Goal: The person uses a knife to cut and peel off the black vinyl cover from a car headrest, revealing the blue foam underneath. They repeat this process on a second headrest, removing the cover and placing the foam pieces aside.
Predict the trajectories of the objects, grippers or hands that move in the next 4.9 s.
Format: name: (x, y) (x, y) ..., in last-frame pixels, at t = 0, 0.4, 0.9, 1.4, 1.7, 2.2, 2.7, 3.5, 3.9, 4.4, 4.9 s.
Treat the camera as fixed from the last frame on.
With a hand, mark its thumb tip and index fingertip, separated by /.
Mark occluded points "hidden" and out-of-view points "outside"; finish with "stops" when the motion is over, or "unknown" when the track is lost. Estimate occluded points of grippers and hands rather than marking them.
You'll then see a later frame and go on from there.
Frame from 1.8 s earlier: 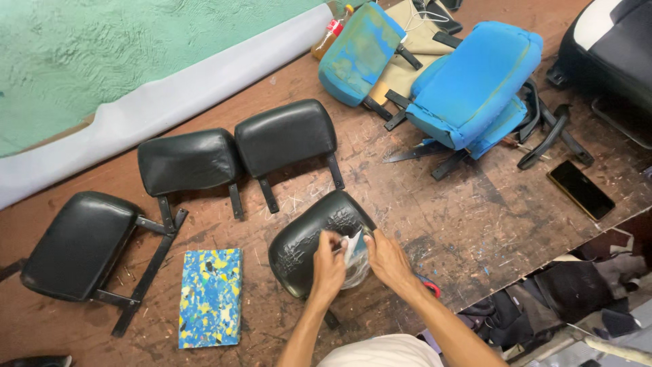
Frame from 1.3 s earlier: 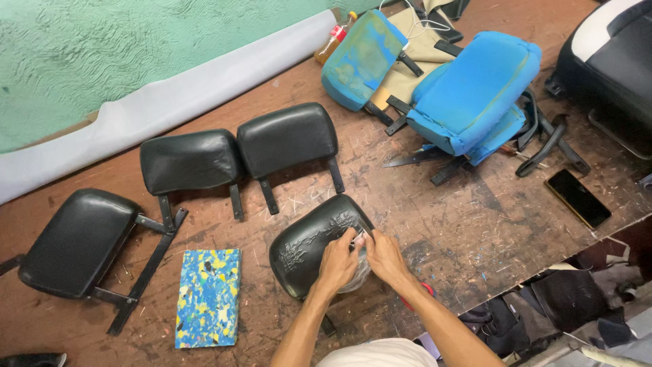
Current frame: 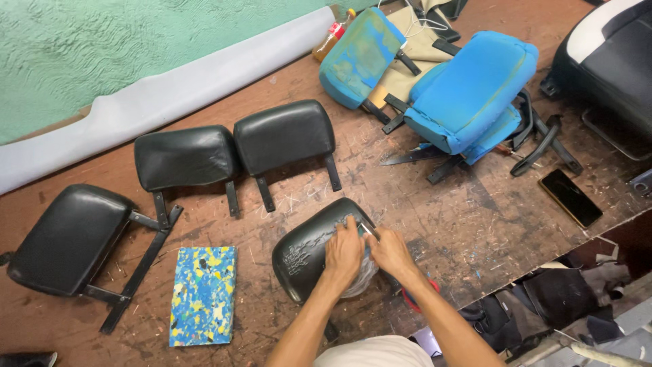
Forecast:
blue foam headrest with metal posts: (319, 250) (321, 248) (318, 249) (316, 249) (312, 250) (317, 242) (338, 257) (352, 268) (364, 277) (372, 285) (375, 290)
cracked black vinyl cover: (308, 247) (309, 245) (305, 246) (302, 246) (298, 246) (310, 234) (332, 253) (348, 265) (359, 276) (368, 283) (371, 288)
red-handled scissors: (399, 265) (402, 265) (406, 270) (402, 267) (398, 269) (406, 263) (430, 272) (459, 272) (470, 279) (481, 280) (503, 288)
left hand: (359, 236)/(350, 224) (357, 233)/(350, 218) (357, 230)/(351, 230) (347, 237)/(343, 234) (345, 246)/(342, 239) (355, 248)/(354, 241) (389, 272)/(395, 262) (405, 291)/(410, 285) (417, 311)/(421, 306) (427, 329)/(434, 321) (430, 342)/(443, 324)
right hand: (367, 235)/(372, 241) (368, 235)/(373, 244) (359, 228)/(366, 236) (354, 225)/(360, 235) (355, 227)/(361, 237) (361, 218)/(368, 224) (396, 243)/(397, 238) (416, 246)/(419, 248) (427, 252)/(432, 254) (432, 255)/(443, 260) (430, 253)/(444, 261)

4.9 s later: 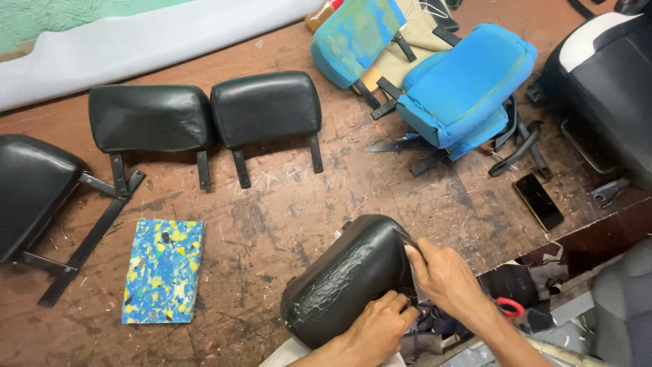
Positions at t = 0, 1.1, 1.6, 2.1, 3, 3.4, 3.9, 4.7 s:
blue foam headrest with metal posts: (348, 279) (323, 232) (301, 232) (279, 208) (258, 262) (300, 259) (289, 238) (263, 190)
cracked black vinyl cover: (344, 277) (280, 223) (253, 224) (222, 219) (258, 204) (223, 270) (154, 349) hidden
red-handled scissors: (475, 287) (390, 223) (358, 256) (367, 264) hidden hidden hidden (354, 275)
clear plastic film: hidden (368, 227) (349, 220) (330, 213) (295, 266) (349, 263) (332, 247) (290, 206)
left hand: (397, 333)/(411, 317) (285, 226)/(288, 215) (251, 201)/(242, 207) (192, 202)/(195, 204) (227, 191)/(229, 184) (178, 199)/(172, 196) (85, 335)/(85, 334) (274, 260)/(271, 242)
right hand: (408, 248)/(420, 256) (376, 205)/(377, 209) (316, 196)/(307, 195) (342, 228)/(334, 238) (327, 299)/(320, 280) (370, 305)/(364, 284) unknown

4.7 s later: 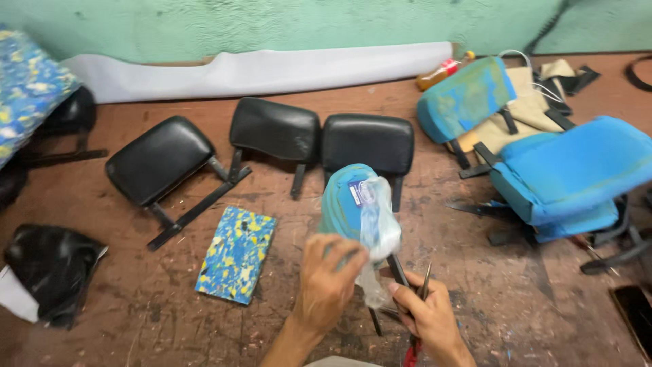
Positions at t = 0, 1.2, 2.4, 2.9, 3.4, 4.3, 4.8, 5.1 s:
blue foam headrest with metal posts: (354, 212) (377, 238) (373, 254) (383, 246) (519, 110) (532, 128) stops
black vinyl headrest: (368, 144) (368, 144) (368, 144) (368, 144) (368, 144) (368, 144) (367, 181) (352, 248)
red-handled scissors: (418, 318) (437, 329) (432, 335) (457, 341) (491, 189) (490, 216) (459, 304) (476, 309)
left hand: (352, 274)/(356, 257) (334, 281)/(339, 284) (336, 284)/(337, 286) (346, 287)/(346, 289) (393, 304)/(395, 297) (340, 180)/(321, 160) (353, 197)/(353, 197) (303, 248)/(308, 254)
right hand: (394, 287)/(383, 277) (435, 275)/(417, 272) (430, 286)/(414, 283) (439, 301)/(428, 287) (524, 138)/(521, 140) (483, 164)/(481, 170) (434, 257)/(435, 252) (433, 279)/(434, 267)

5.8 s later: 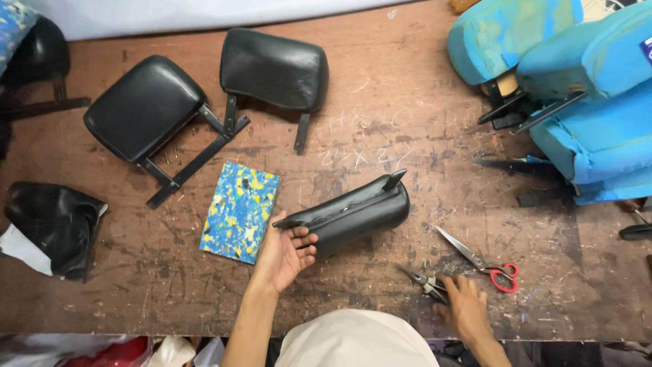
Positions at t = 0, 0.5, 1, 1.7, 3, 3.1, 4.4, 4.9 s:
black vinyl headrest: (348, 214) (347, 223) (354, 227) (349, 236) (352, 224) (352, 226) (350, 227) (383, 227)
needle-nose pliers: (429, 284) (403, 282) (396, 262) (403, 281) (386, 253) (386, 258) (388, 258) (421, 291)
left hand: (281, 213)/(301, 233) (293, 246)/(287, 240) (327, 250)/(326, 243) (330, 269)/(332, 262) (321, 240)/(321, 233) (322, 242)/(322, 236) (368, 278)/(364, 244) (369, 245)/(369, 222)
right hand: (437, 310)/(440, 278) (403, 311)/(400, 293) (405, 292)/(405, 289) (406, 302)/(404, 298) (379, 274)/(380, 268) (380, 282)/(376, 272) (382, 277)/(386, 283) (410, 312)/(418, 322)

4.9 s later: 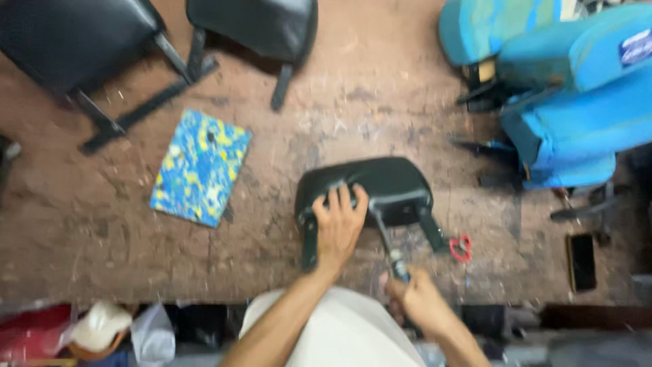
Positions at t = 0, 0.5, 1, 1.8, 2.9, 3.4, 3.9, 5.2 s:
black vinyl headrest: (364, 194) (369, 187) (380, 185) (381, 181) (384, 184) (384, 181) (384, 180) (388, 185)
needle-nose pliers: (394, 257) (388, 238) (408, 245) (403, 236) (409, 256) (415, 242) (419, 240) (424, 236)
left hand: (349, 211)/(352, 187) (358, 194)/(375, 164) (369, 193)/(386, 164) (369, 190)/(388, 159) (371, 197)/(387, 169) (368, 196)/(389, 160) (370, 195)/(391, 161) (418, 202)/(421, 176)
right hand: (382, 276)/(387, 285) (379, 245)/(373, 243) (395, 258)/(390, 252) (391, 249)/(386, 233) (394, 267)/(398, 276) (403, 251)/(399, 238) (407, 249)/(404, 236) (408, 246)/(410, 241)

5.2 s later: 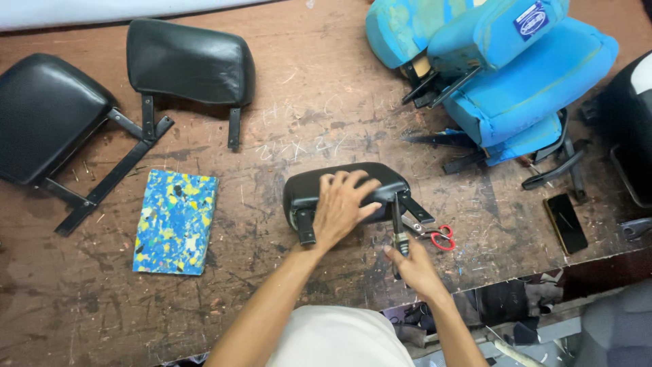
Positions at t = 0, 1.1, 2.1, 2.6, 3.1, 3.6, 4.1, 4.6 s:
black vinyl headrest: (346, 196) (342, 180) (352, 184) (348, 183) (366, 180) (367, 176) stops
needle-nose pliers: (399, 236) (379, 238) (364, 206) (359, 211) (372, 207) (376, 203) (369, 203) (393, 198)
left hand: (378, 205)/(375, 180) (361, 162)/(364, 157) (348, 165)/(340, 158) (317, 211)/(295, 170) (333, 220)/(313, 167) (334, 217)/(312, 165) (333, 217)/(312, 167) (333, 213)/(310, 161)
right hand: (386, 249)/(388, 243) (371, 258)/(368, 251) (364, 217)/(368, 199) (348, 228)/(348, 218) (369, 227)/(372, 201) (387, 219)/(381, 195) (377, 216)/(374, 200) (401, 222)/(394, 191)

